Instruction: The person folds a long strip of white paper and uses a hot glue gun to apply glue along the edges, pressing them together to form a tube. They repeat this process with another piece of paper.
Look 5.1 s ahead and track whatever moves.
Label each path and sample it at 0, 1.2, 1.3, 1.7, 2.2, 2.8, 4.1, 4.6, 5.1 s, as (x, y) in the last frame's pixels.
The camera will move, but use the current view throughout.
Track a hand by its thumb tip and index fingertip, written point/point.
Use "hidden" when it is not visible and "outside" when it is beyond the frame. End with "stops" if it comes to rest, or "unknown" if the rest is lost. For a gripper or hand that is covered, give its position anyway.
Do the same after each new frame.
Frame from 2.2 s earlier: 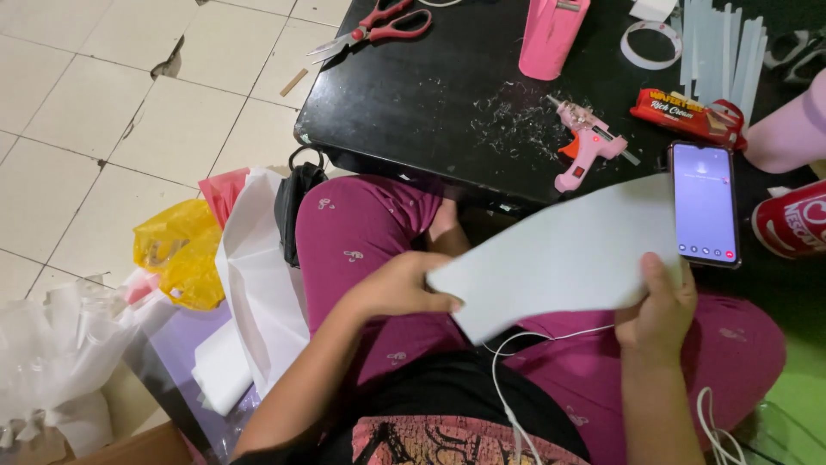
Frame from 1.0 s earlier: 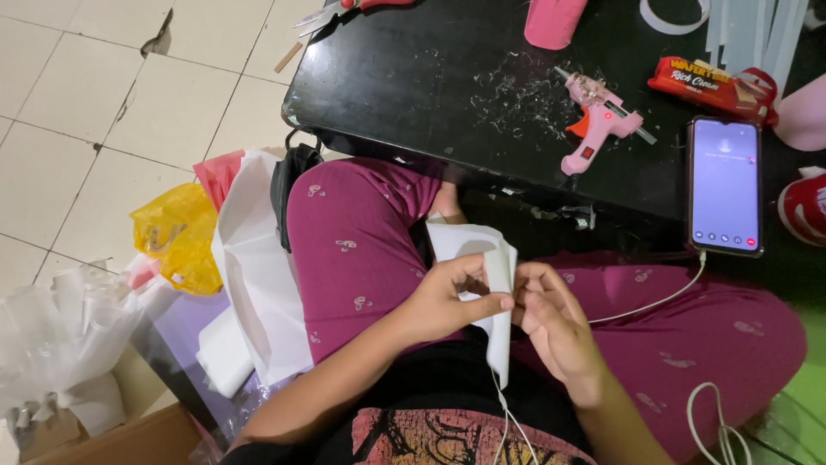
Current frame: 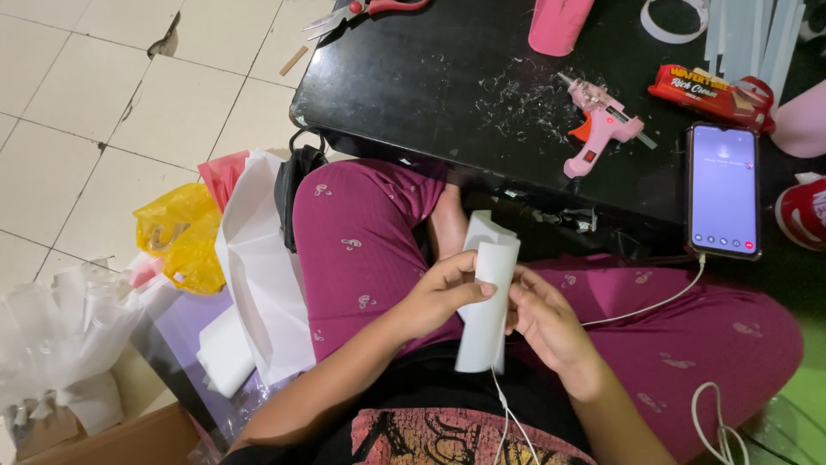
long white paper strip: (488, 294) (378, 237) (376, 264) (370, 257) (318, 242) (296, 217) (338, 183) stops
left hand: (495, 290)/(499, 285) (123, 244)/(116, 241) (117, 246)/(111, 244) (123, 251)/(118, 249) (85, 268)/(75, 270) (72, 250)/(63, 249) (454, 127)/(456, 129) (456, 131)/(459, 127) (458, 133)/(461, 129)
right hand: (516, 287)/(497, 268) (612, 262)/(615, 240) (618, 262)/(622, 242) (615, 256)/(620, 239) (561, 208)/(565, 184) (527, 173)/(533, 150) (498, 152)/(493, 140) (502, 148)/(496, 132) (478, 161)/(494, 143)

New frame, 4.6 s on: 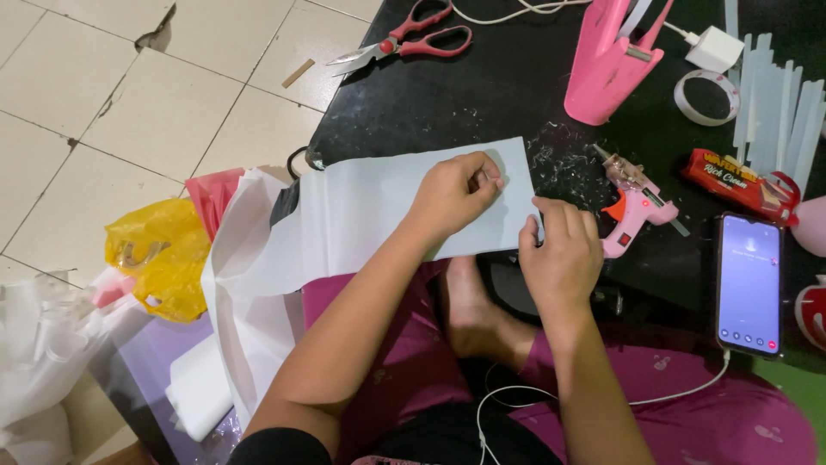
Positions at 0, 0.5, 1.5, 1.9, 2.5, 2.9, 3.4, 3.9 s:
long white paper strip: (351, 217) (349, 219) (352, 219) (354, 219) (360, 216) (354, 225) (354, 235) (347, 247)
left hand: (488, 189)/(491, 184) (489, 191)/(493, 187) (499, 191)/(486, 188) (489, 190)/(469, 194) (300, 156)/(303, 144) (306, 182)/(316, 187) (298, 191)/(304, 196) (258, 219)/(267, 226)
right hand: (536, 216)/(534, 201) (508, 225)/(528, 209) (625, 235)/(656, 229) (607, 237)/(626, 225) (530, 270)/(519, 269) (528, 244)/(526, 263) (567, 240)/(544, 265) (537, 246)/(537, 266)

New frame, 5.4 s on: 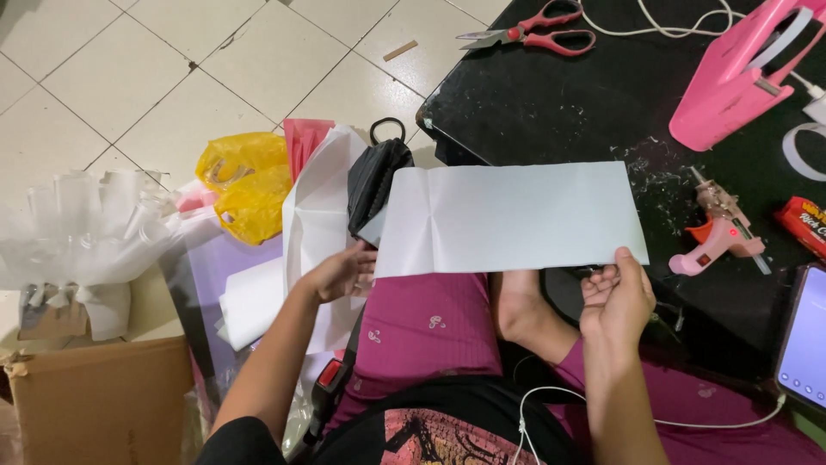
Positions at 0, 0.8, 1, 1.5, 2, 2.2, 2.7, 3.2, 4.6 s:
long white paper strip: (432, 220) (431, 222) (428, 220) (428, 216) (430, 218) (438, 217) (440, 218) (438, 218) (472, 190)
left hand: (360, 239)/(381, 257) (318, 239)/(329, 233) (276, 226)/(292, 212) (197, 205)/(220, 162) (198, 206)/(217, 160) (201, 191)/(226, 154) (194, 192)/(217, 149) (185, 191)/(206, 149) (589, 202)/(587, 198)
right hand: (626, 247)/(623, 268) (467, 288)/(466, 261) (424, 292)/(426, 240) (417, 294)/(422, 237) (524, 277)/(517, 277) (573, 263)/(560, 256) (600, 253)/(592, 262) (601, 256)/(596, 266) (613, 258)/(603, 268)

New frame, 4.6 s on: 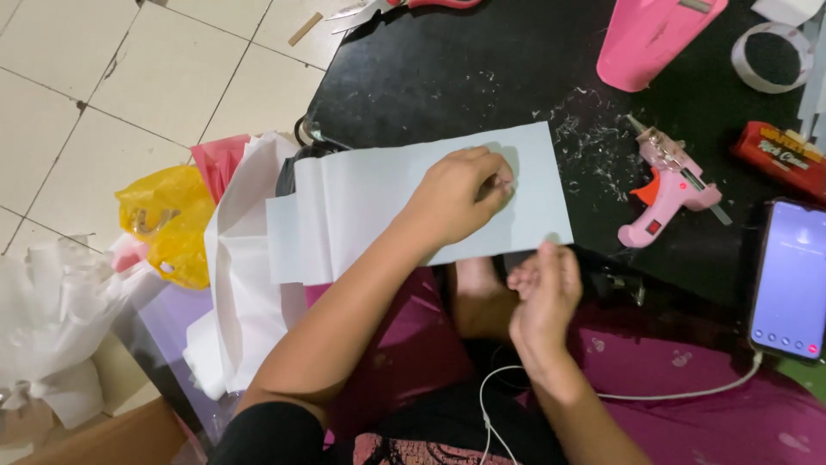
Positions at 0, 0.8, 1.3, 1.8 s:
right hand: (552, 240)/(543, 253) (543, 243)/(554, 239) (545, 240)/(551, 221) (517, 249)/(528, 224)

